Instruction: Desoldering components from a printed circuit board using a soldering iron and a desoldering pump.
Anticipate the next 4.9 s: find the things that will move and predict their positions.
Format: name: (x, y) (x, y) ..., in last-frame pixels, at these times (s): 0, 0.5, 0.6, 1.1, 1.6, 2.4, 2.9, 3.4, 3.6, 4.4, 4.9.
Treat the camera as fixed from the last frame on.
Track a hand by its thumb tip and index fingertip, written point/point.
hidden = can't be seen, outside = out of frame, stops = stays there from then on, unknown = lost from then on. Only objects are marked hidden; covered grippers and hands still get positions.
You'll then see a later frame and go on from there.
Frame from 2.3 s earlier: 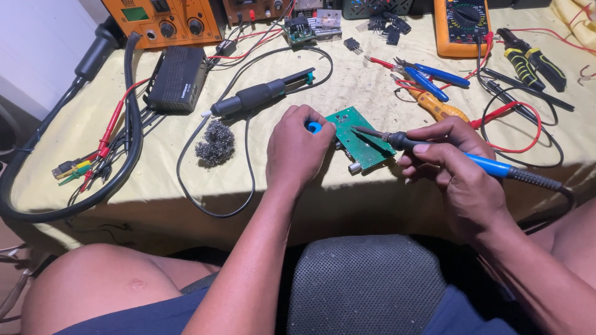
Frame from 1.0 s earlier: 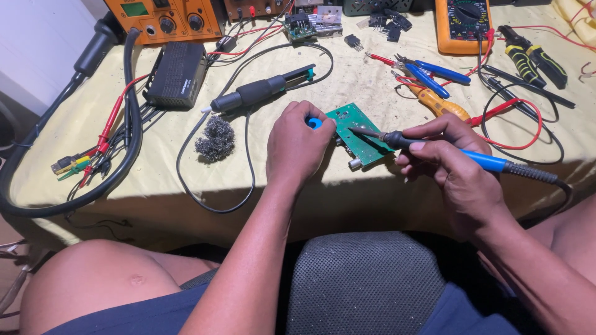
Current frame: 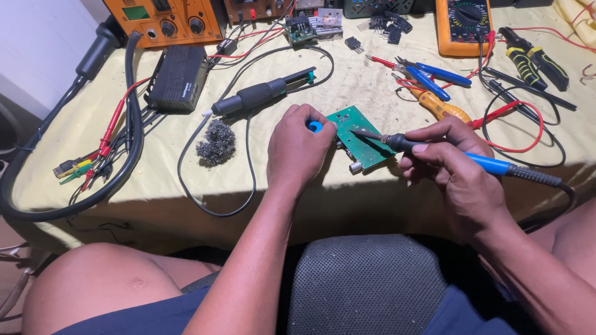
right hand: (419, 148)/(412, 139) (418, 148)/(412, 141) (418, 147)/(414, 140) (421, 147)/(412, 141) (418, 146)/(413, 140) (420, 149)/(412, 141) (416, 152)/(410, 142) (418, 147)/(412, 140) (417, 148)/(411, 141) (418, 147)/(411, 141) (433, 140)/(426, 133)

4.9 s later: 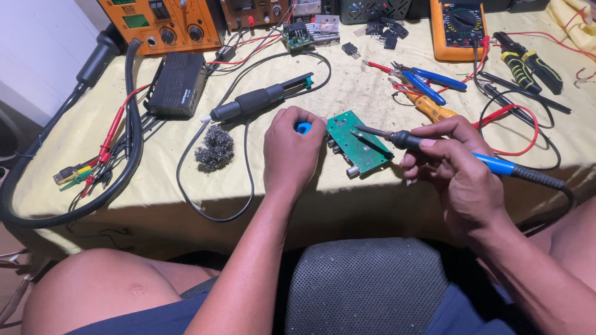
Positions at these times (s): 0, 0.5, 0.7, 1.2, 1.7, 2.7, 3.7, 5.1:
blue-handled soldering iron: (460, 155) (453, 160) (453, 159) (450, 161) (457, 157) (449, 160) stops
left hand: (318, 120)/(317, 131) (329, 126)/(326, 134) stops
right hand: (428, 144)/(420, 137) (417, 149)/(411, 144) (415, 149)/(411, 144) (413, 152)/(406, 146) (421, 148)/(416, 141) (412, 150)/(404, 145) stops

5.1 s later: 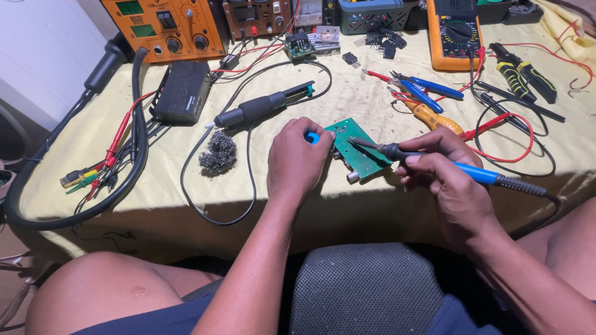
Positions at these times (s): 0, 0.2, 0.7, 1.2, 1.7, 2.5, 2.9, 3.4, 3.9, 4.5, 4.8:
blue-handled soldering iron: (448, 167) (447, 167) (476, 149) (453, 138) (450, 140) (442, 142) (435, 144) stops
blue solder wire spool: (312, 139) (311, 139) (297, 133) (299, 134) (289, 121) (293, 122) (292, 125) stops
left hand: (328, 132)/(324, 141) (328, 132)/(325, 141) (314, 117)/(307, 137) (306, 143)/(297, 120) (303, 122)/(292, 111) (301, 128)/(290, 109) (334, 130)/(324, 114) (380, 179)/(334, 113) (379, 179)/(338, 110) (377, 176)/(341, 118) (379, 180)/(345, 124)
right hand: (414, 161)/(405, 151) (412, 162)/(403, 152) (445, 135)/(445, 121) (429, 123)/(423, 112) (426, 124)/(419, 115) (419, 119)/(412, 108) (414, 119)/(405, 112) (413, 118)/(405, 112) (413, 123)/(403, 117) stops

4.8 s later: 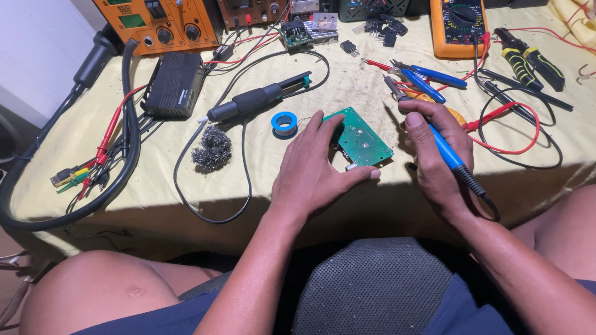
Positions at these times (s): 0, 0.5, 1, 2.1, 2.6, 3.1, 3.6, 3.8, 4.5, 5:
blue-handled soldering iron: (434, 135) (436, 133) (443, 128) (437, 129) (435, 131) (429, 131) (423, 132) stops
green circuit board: (359, 139) (359, 139) (348, 106) (322, 92) (323, 110) (331, 111) stops
left hand: (378, 174)/(343, 116) (377, 171)/(342, 117) (358, 118)/(325, 97) (270, 95)/(351, 97) (271, 108)/(357, 116) (282, 111)/(355, 114) (282, 111)/(355, 116) (281, 111)/(360, 117) (280, 108)/(355, 113) (279, 108)/(357, 112)
right hand: (412, 115)/(400, 107) (415, 112)/(404, 104) (433, 101)/(415, 97) (424, 107)/(407, 99) (420, 109)/(406, 101) (404, 118)/(403, 101) (401, 120)/(399, 103) stops

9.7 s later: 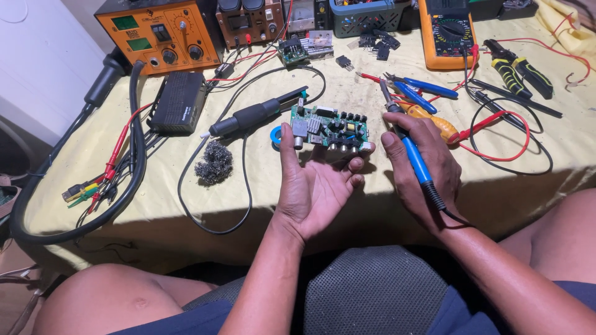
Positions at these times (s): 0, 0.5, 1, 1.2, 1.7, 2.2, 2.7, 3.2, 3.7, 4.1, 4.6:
blue-handled soldering iron: (411, 144) (410, 143) (410, 143) (419, 136) (465, 120) (464, 119) (455, 123) stops
green circuit board: (329, 128) (330, 127) (328, 128) (332, 130) (366, 131) (373, 130) (367, 136) (369, 139) stops
left hand: (283, 124)/(354, 131) (281, 126)/(345, 127) (280, 127)/(344, 126) (286, 126)/(345, 126) (317, 124)/(359, 129) (357, 128)/(341, 119) (367, 129)/(334, 129) (365, 132)/(340, 137) (359, 139)/(343, 137) (354, 143)/(344, 137) (350, 143)/(343, 132)
right hand: (387, 135)/(386, 117) (388, 132)/(389, 115) (386, 132)/(389, 115) (394, 124)/(392, 111) (412, 114)/(438, 97) (417, 110)/(437, 93) (411, 112)/(428, 97) stops

